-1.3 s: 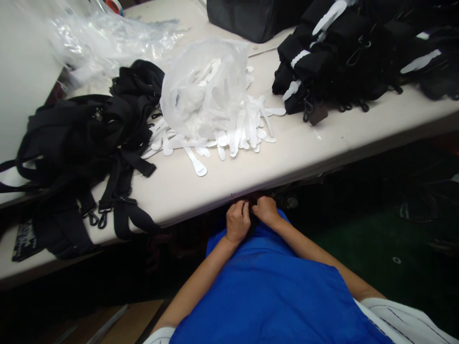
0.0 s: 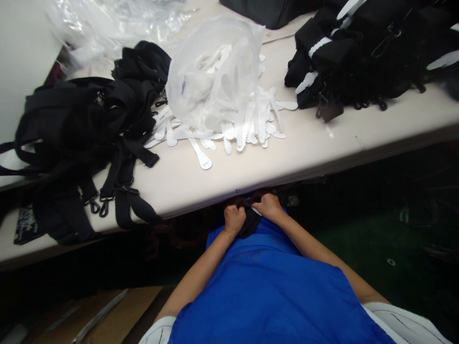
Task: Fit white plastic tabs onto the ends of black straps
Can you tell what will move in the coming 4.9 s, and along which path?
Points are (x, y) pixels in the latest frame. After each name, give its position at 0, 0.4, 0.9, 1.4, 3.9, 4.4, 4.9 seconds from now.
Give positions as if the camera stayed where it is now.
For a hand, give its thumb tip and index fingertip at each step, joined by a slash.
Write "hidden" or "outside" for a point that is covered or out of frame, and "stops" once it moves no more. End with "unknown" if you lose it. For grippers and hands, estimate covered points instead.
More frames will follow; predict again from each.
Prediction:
black webbing strap: hidden hidden hidden hidden (123, 133) (67, 99) hidden
left hand: (243, 202)/(248, 200) (241, 203)/(248, 200) (252, 205)/(255, 204) (247, 202)/(250, 202) (122, 119)/(115, 113) outside unknown
right hand: (250, 201)/(250, 200) (252, 201)/(253, 203) (258, 205)/(261, 205) (254, 204)/(258, 213) unknown

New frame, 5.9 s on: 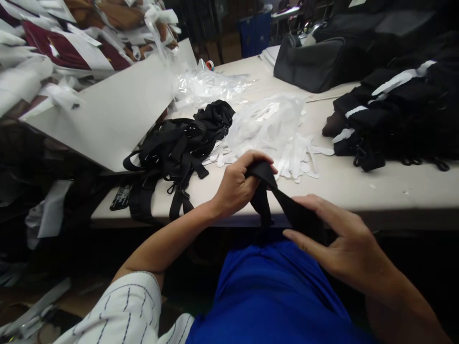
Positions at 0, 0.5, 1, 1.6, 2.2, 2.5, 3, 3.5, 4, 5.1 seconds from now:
black webbing strap: (276, 196) (256, 181) (263, 184) (260, 182) (249, 185) (250, 183) (282, 215) (309, 227) (295, 240) (304, 243)
left hand: (269, 172)/(275, 164) (296, 149)/(286, 145) (299, 129)/(299, 121) (241, 124)/(243, 120) (224, 146)/(220, 140) (229, 145)/(229, 144) (311, 262)/(333, 281) (296, 238)/(291, 201) (313, 263)/(300, 242) (298, 228)/(324, 257)
right hand: (290, 230)/(288, 205) (268, 216)/(259, 197) (276, 223)/(278, 221) (289, 219)/(272, 224) (281, 216)/(271, 219) (283, 219)/(284, 221) (282, 211)/(283, 216) (311, 205)/(303, 196) (301, 212)/(300, 199) (310, 207)/(309, 199)

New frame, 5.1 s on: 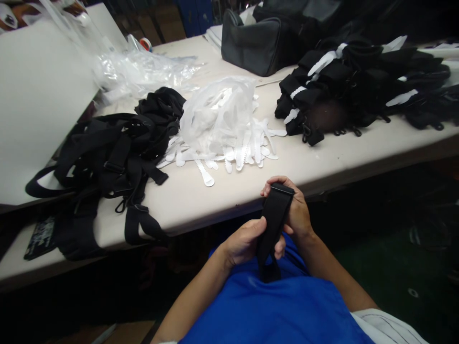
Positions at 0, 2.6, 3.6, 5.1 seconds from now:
black webbing strap: (273, 226) (256, 220) (256, 231) (252, 233)
white plastic tab: hidden (242, 210) (265, 237) (256, 227)
left hand: (265, 215)/(290, 233) (258, 228)/(251, 221) (258, 230)/(257, 232) (246, 217)/(250, 216)

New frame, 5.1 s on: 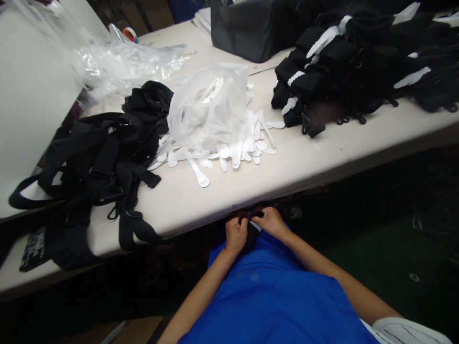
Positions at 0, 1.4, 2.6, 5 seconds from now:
left hand: (245, 215)/(249, 214) (244, 219)/(248, 217) (250, 216)/(252, 220) (153, 149)/(143, 138)
right hand: (251, 216)/(250, 216) (252, 219)/(249, 217) (256, 220)/(260, 231) unknown

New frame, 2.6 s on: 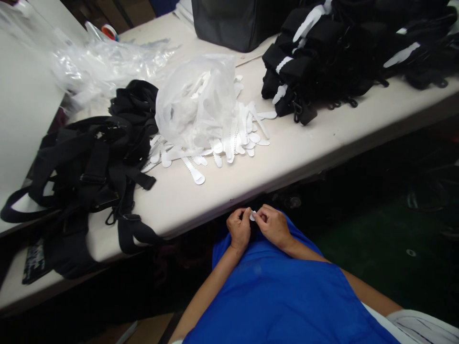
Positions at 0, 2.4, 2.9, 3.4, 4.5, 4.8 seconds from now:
black webbing strap: hidden (116, 158) outside hidden (239, 209) (228, 182)
left hand: (248, 209)/(251, 213) (144, 151)/(132, 140) unknown

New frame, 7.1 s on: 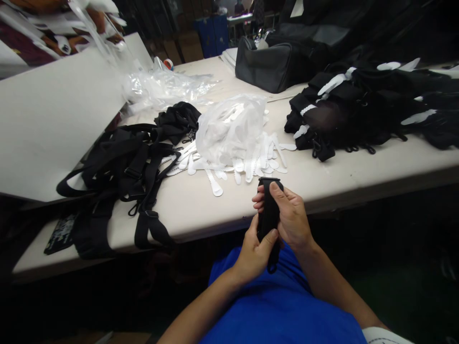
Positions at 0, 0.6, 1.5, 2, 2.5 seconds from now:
black webbing strap: (269, 218) (243, 231) (268, 208) (269, 222) (269, 235)
left hand: (278, 229)/(274, 214) (241, 235)/(248, 239) unknown
right hand: (273, 184)/(261, 190) (257, 178)/(261, 180) (276, 223)/(270, 217) unknown

